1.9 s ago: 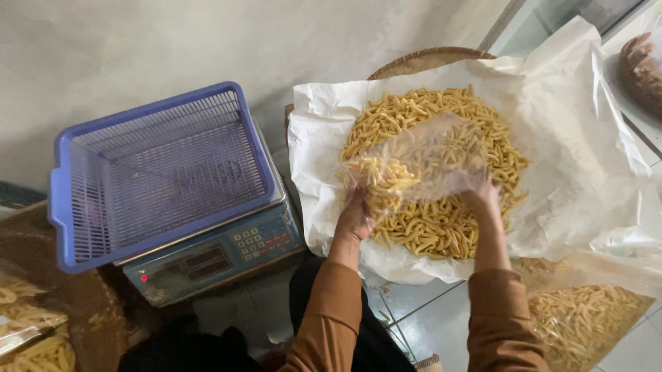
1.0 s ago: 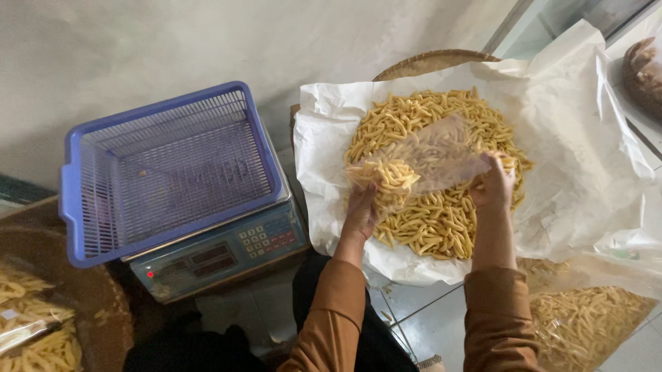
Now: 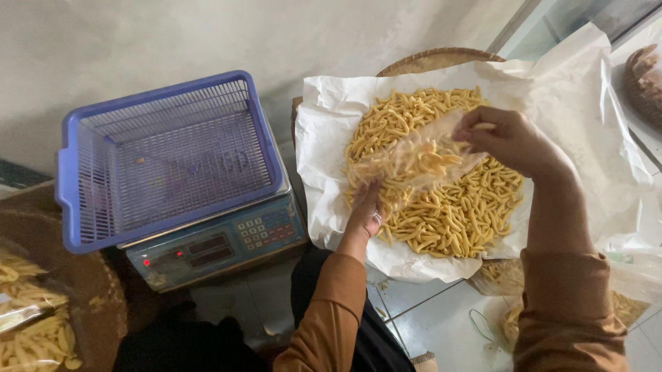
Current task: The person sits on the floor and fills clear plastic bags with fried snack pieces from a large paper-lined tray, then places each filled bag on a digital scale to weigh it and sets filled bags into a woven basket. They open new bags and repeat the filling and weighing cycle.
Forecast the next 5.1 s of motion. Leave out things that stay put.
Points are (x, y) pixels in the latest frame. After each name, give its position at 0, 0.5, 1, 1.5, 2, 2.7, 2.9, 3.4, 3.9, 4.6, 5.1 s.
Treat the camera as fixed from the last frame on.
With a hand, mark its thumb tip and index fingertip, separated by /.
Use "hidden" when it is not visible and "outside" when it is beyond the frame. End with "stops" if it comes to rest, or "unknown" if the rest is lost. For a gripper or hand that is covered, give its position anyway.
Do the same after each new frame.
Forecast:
clear plastic snack bag: (412, 165) (403, 148) (407, 148) (417, 158) (415, 156) (416, 160) (421, 158) (424, 157) (356, 173) (205, 177) (227, 174)
handful of fried snack sticks: hidden hidden hidden (558, 106) (505, 112) hidden hidden hidden hidden hidden hidden
left hand: (377, 170)/(382, 164) (354, 168)/(373, 159) (364, 169)/(374, 158) (389, 176)/(384, 159) (385, 176)/(383, 159) (388, 177)/(394, 161) (395, 181)/(400, 157) (391, 179)/(401, 157) (319, 229)/(337, 178) (103, 272)/(121, 254) (96, 280)/(112, 264)
right hand: (463, 136)/(458, 130) (466, 128)/(482, 125) (404, 179)/(434, 147) (536, 107)/(547, 90) (487, 123)/(505, 91) (442, 142)/(432, 122) (446, 142)/(439, 113) (476, 129)/(464, 99) (411, 171)/(406, 156) (222, 160)/(215, 163) (328, 160)/(314, 154)

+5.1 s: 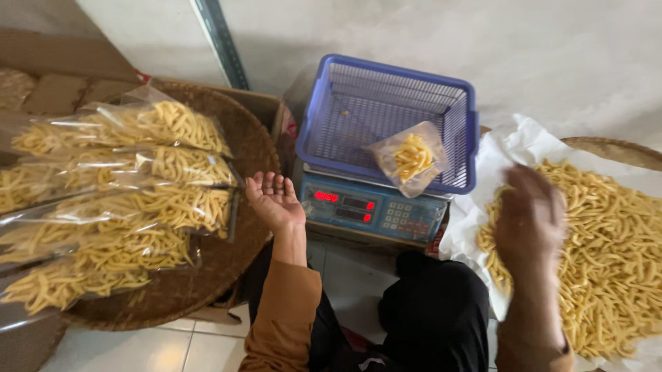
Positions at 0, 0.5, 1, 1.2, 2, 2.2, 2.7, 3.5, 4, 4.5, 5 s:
clear plastic snack bag: (410, 158) (410, 158) (410, 158) (410, 158) (410, 158) (410, 158) (410, 158) (402, 121) (165, 206) (102, 307) (117, 281)
left hand: (247, 181)/(261, 176) (240, 183)/(253, 180) (251, 178)/(262, 176) (257, 176)/(267, 173) (267, 173)/(275, 169) (267, 173)/(275, 169) (264, 172)/(270, 168) (401, 95)/(397, 90) (48, 208)/(45, 218) (10, 336)/(13, 350) (51, 296)/(43, 300)
right hand: (510, 191)/(506, 180) (548, 280)/(578, 265) (544, 254)/(549, 246) (575, 246)/(579, 242) (425, 155)/(420, 130) (445, 154)/(442, 138) (532, 262)/(541, 258) (472, 248)/(474, 247) (478, 245)/(478, 245) (478, 240)/(478, 236) (472, 242)/(472, 242)

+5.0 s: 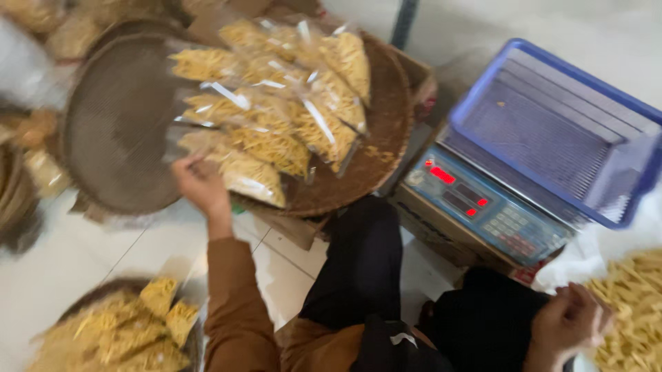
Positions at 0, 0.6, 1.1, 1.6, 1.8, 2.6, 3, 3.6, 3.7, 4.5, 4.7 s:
clear plastic snack bag: (236, 168) (233, 165) (249, 171) stops
large white paper sheet: (621, 289) (621, 289) (621, 289) outside outside stops
left hand: (196, 155)/(191, 156) (201, 149)/(182, 142) outside (500, 362)/(511, 362) (471, 363)/(478, 358) (483, 355)/(486, 347) (475, 340)/(478, 334) (472, 332)/(475, 329) (472, 335)/(475, 331) (478, 343)/(478, 341) (471, 355)/(474, 349)
right hand: (567, 292)/(567, 292) (570, 331)/(578, 328) outside outside outside outside outside outside outside outside outside

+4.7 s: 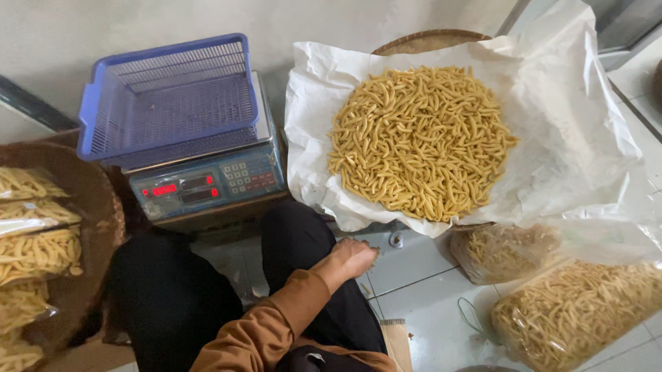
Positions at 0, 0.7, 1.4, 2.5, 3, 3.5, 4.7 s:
stack of empty plastic bags: hidden outside (430, 286) (429, 299) (388, 296) (371, 223) (373, 245)
left hand: (367, 265)/(367, 259) (409, 294)/(403, 286) (427, 290)/(426, 283) (385, 243)/(390, 247) (387, 173)/(385, 169) (386, 166)/(387, 160) (370, 255)/(374, 249)
right hand: (371, 330)/(371, 327) (477, 356)/(482, 354) (401, 312)/(403, 308) (454, 307)/(461, 295) (409, 282)/(423, 272) (379, 214)/(383, 218) (396, 253)/(400, 244)

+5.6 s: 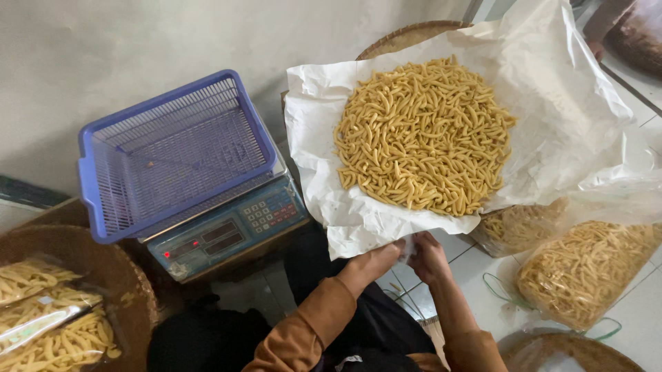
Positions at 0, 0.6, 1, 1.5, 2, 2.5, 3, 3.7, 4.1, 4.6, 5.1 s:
clear plastic snack bag: hidden hidden (415, 241) (376, 168) (450, 201) (444, 188) (431, 175) (426, 194) (421, 179) (385, 172) (353, 179)
left hand: (396, 245)/(400, 235) (401, 250)/(404, 244) (417, 246)/(413, 243) (384, 194)/(382, 194) (432, 226)/(438, 222) (443, 236)/(444, 230) (427, 221)/(427, 214) (416, 213)/(421, 205) (414, 218)/(412, 210) (402, 205)/(399, 201) (360, 188)/(357, 187)
right hand: (412, 227)/(407, 227) (431, 228)/(413, 230) (452, 232)/(431, 233) (471, 235)/(480, 228) (472, 171)/(486, 160) (487, 161)/(501, 152) (457, 155)/(474, 144) (439, 150)/(451, 139) (427, 172)/(442, 165) (410, 228)/(411, 220) (372, 256)/(361, 237)

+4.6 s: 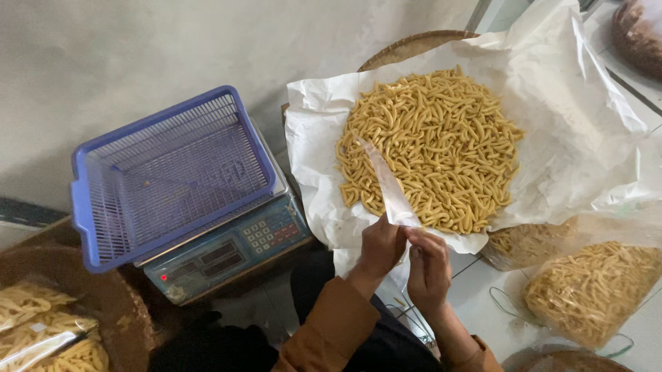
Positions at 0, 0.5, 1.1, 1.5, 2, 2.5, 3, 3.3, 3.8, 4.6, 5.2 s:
clear plastic snack bag: (389, 188) (355, 194) (386, 197) (390, 190) (438, 215) (419, 257) (384, 199) (369, 187) (374, 184) (383, 173) (389, 163)
left hand: (407, 222)/(403, 218) (363, 204)/(361, 203) (391, 222)/(392, 207) (411, 233)/(415, 222) (432, 270)/(421, 239) (375, 208)/(383, 185) (327, 176)/(339, 170) (302, 178)/(329, 167) (304, 178)/(334, 166) (311, 172)/(338, 156) (324, 169)/(336, 164)
right hand: (416, 248)/(417, 240) (376, 273)/(364, 253) (408, 271)/(401, 263) (423, 240)/(424, 215) (453, 201)/(428, 182) (382, 238)/(377, 210) (411, 228)/(395, 207) (406, 219)/(401, 209) (425, 189)/(425, 172) (423, 189)/(431, 157) (513, 126)/(522, 115)

